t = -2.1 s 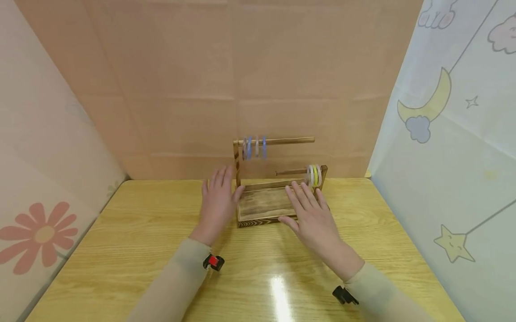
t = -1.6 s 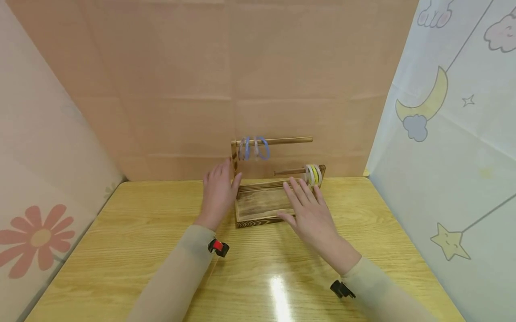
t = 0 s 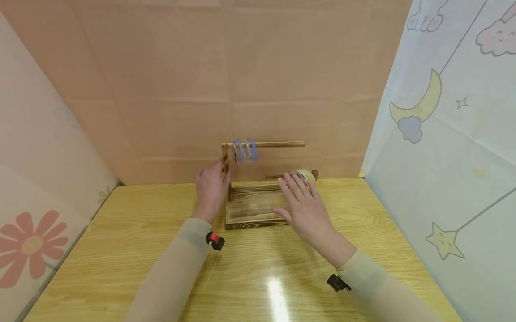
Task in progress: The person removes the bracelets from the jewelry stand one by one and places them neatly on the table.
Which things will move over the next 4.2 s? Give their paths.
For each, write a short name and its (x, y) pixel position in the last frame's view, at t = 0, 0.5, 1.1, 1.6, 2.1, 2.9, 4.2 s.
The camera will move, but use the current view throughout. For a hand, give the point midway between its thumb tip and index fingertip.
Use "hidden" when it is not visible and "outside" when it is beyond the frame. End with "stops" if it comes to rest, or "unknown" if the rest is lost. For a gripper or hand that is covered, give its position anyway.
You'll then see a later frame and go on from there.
left hand: (231, 166) (226, 160) (228, 150) (231, 148) (227, 151) (233, 151) (233, 151)
right hand: (281, 196) (277, 190) (269, 182) (266, 167) (263, 160) (260, 156) (254, 161)

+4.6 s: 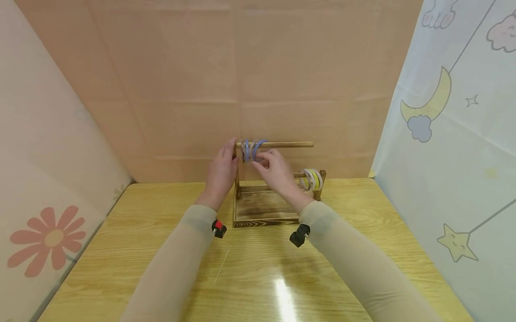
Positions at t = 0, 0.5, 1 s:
blue bangle: (259, 148) (261, 149) (269, 147)
right hand: (257, 160) (263, 160) (271, 156)

